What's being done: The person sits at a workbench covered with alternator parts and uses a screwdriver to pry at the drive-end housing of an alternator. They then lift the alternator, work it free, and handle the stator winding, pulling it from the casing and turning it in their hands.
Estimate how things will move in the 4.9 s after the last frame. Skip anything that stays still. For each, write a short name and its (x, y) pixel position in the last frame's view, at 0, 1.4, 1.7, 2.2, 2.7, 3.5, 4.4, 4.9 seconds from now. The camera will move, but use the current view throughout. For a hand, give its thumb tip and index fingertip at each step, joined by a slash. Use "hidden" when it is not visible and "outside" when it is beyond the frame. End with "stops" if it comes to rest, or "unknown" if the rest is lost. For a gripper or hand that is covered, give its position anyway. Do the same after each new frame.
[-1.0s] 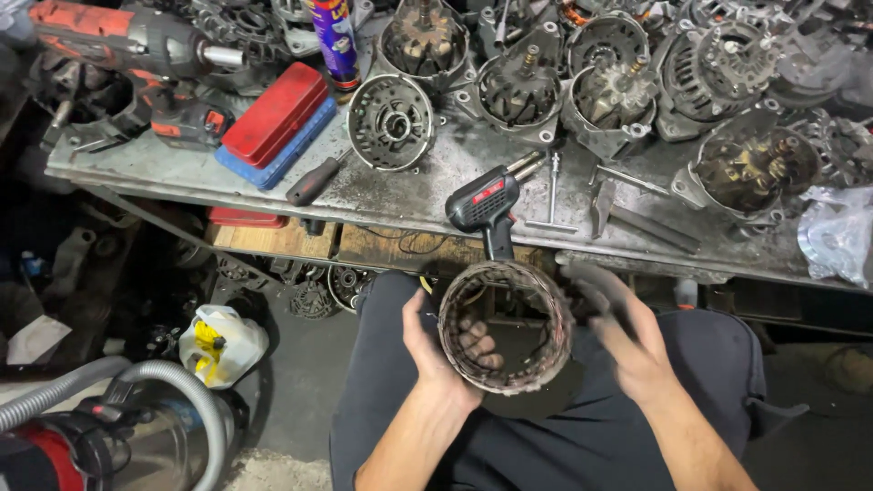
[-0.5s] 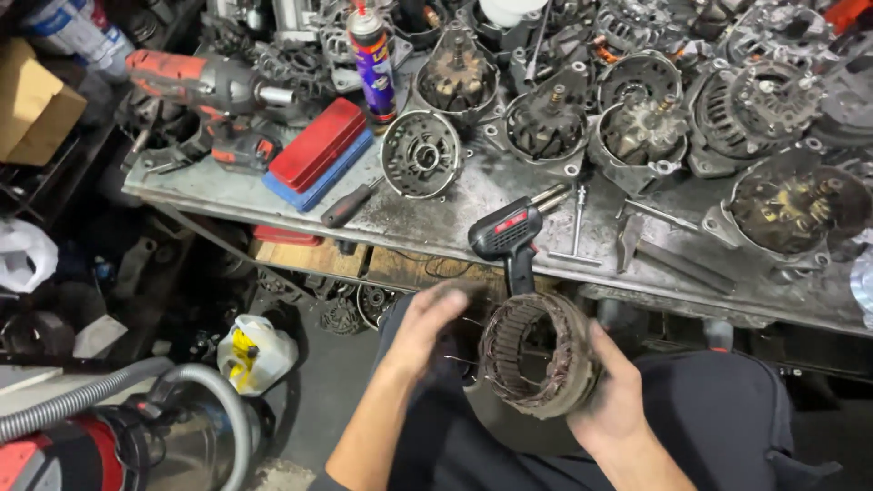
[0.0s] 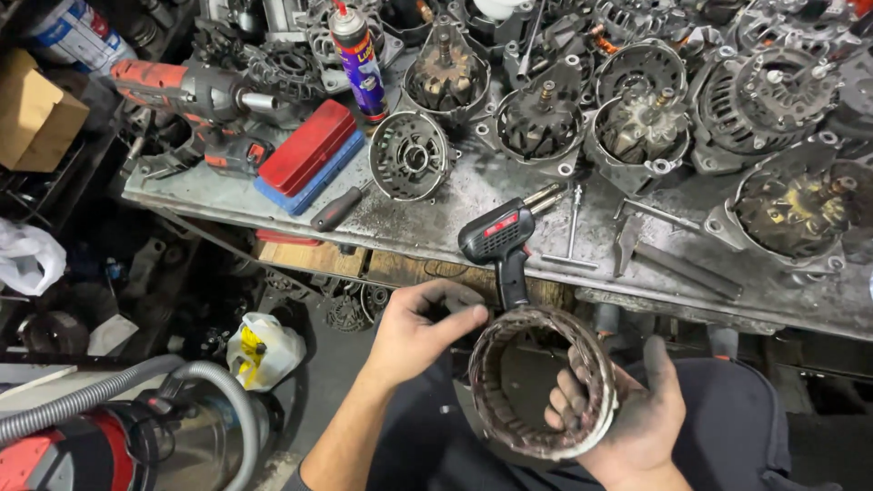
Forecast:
ring-shaped alternator stator winding: (542, 383) (526, 440) (532, 443) (519, 394) (506, 297) (522, 291) (504, 285) (545, 309)
left hand: (477, 321)/(479, 305) (474, 381)/(491, 403) (481, 394)/(497, 409) (476, 379)/(486, 370) (447, 253)/(467, 267) (462, 278)/(502, 275) (438, 275)/(477, 254) (478, 291)/(495, 303)
right hand: (658, 346)/(574, 358) (567, 463)/(586, 455) (589, 467)/(580, 439) (592, 362)/(550, 352) (597, 260)/(543, 264) (591, 281)/(543, 278) (599, 263)/(525, 259) (622, 301)/(585, 265)

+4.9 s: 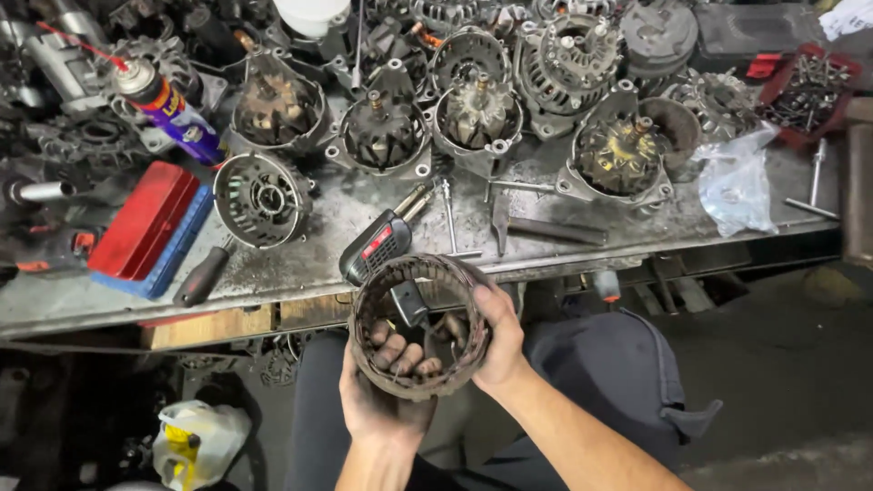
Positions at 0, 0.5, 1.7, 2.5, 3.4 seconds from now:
ring-shaped alternator stator winding: (420, 326) (434, 347) (438, 374) (461, 351) (456, 359)
left hand: (355, 333)/(371, 340) (356, 329)/(412, 302) (390, 385)/(415, 352) (378, 370)/(389, 357) (373, 387)/(381, 385)
right hand: (481, 294)/(444, 269) (481, 288)/(450, 294) (464, 318)/(450, 316) (492, 296)/(471, 299) (492, 294)/(474, 294)

